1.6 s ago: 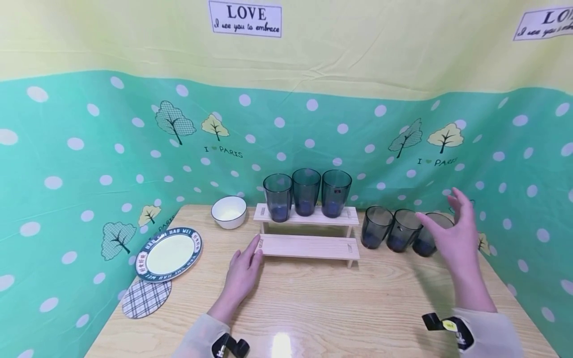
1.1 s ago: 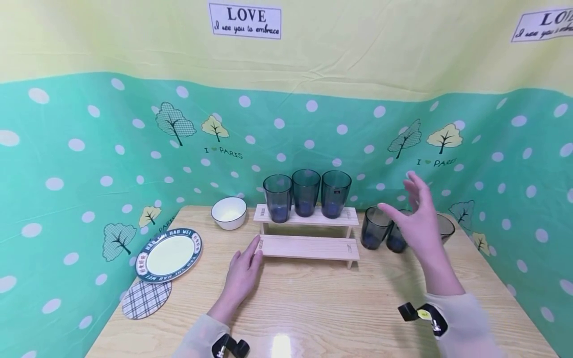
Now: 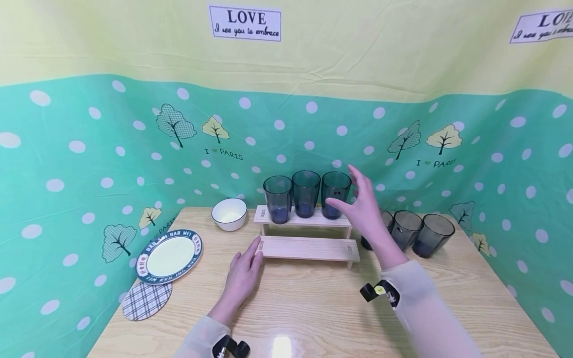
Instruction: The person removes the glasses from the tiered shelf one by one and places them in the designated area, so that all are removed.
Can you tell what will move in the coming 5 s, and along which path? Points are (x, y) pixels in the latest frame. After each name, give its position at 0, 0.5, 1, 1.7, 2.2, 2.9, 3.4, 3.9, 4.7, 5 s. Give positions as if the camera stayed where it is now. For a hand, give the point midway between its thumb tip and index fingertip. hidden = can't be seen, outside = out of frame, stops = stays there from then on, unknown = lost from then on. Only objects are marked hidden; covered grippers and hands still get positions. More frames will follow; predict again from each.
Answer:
dark blue-tinted glass: (335, 195) (335, 195) (335, 195) (335, 195) (336, 196) (342, 201) (352, 208) (362, 216) (376, 233) (380, 237)
right hand: (336, 181) (335, 182) (335, 183) (334, 183) (335, 185) (342, 190) (353, 198) (363, 206) (379, 223) (383, 227)

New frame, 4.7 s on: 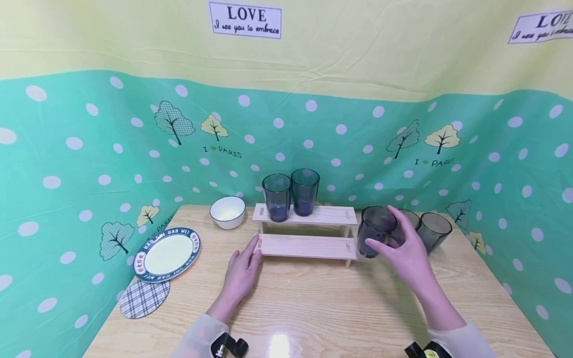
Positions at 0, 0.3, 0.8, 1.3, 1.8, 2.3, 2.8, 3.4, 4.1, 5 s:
dark blue-tinted glass: (375, 232) (379, 236) (379, 243) (381, 248) stops
right hand: (378, 222) (381, 226) (382, 233) (382, 239) (381, 241) (381, 241) (381, 242) (381, 241) (384, 217) (332, 187)

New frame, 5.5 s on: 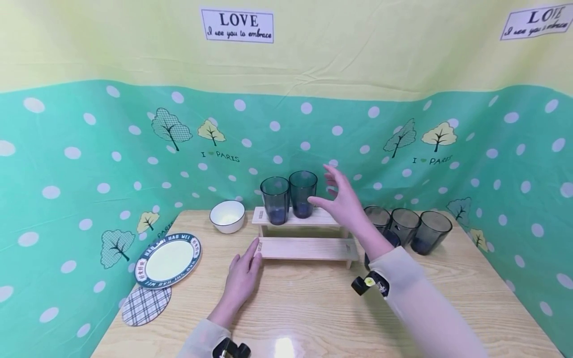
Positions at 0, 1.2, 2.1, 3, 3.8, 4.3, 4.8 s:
dark blue-tinted glass: (303, 194) (302, 194) (303, 194) (314, 198) (329, 207) (346, 213) (372, 217)
right hand: (314, 181) (298, 183) (299, 183) (310, 187) (325, 196) (343, 201) (370, 206)

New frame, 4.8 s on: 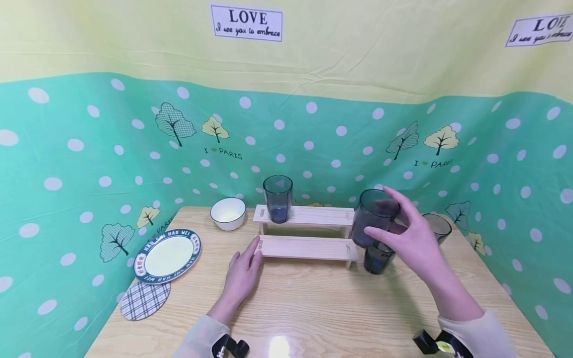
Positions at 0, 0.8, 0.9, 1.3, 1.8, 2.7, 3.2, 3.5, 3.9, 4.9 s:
dark blue-tinted glass: (374, 218) (422, 224) (426, 225) (431, 232) (429, 240) (417, 249) (414, 250) stops
right hand: (374, 206) (424, 212) (427, 214) (434, 219) (433, 230) (418, 240) (413, 242) (412, 242) (411, 243) (413, 229)

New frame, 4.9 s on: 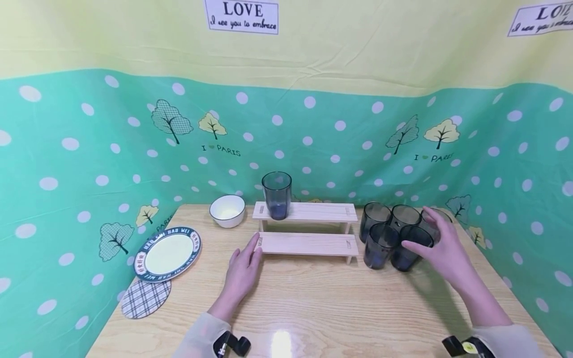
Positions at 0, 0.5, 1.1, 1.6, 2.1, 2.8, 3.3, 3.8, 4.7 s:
dark blue-tinted glass: (278, 195) (278, 195) (278, 195) (278, 195) (278, 195) (277, 195) (278, 195) (278, 196) (287, 202)
right hand: (413, 224) (385, 205) (339, 195) (311, 190) (291, 186) (275, 183) unknown

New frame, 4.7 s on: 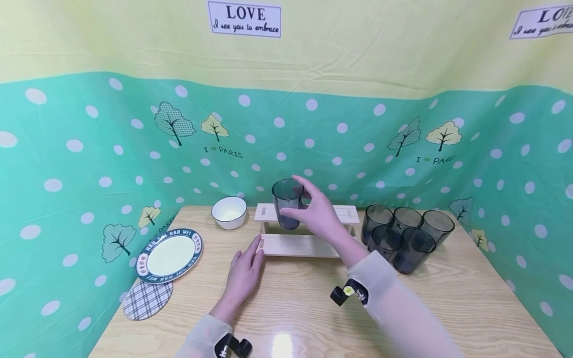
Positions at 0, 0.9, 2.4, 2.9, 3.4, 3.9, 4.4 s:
dark blue-tinted glass: (288, 204) (322, 215) (409, 223) (440, 227) (461, 231) (465, 243) (458, 253)
right hand: (283, 192) (318, 203) (412, 210) (444, 214) (467, 218) (471, 227) (464, 238)

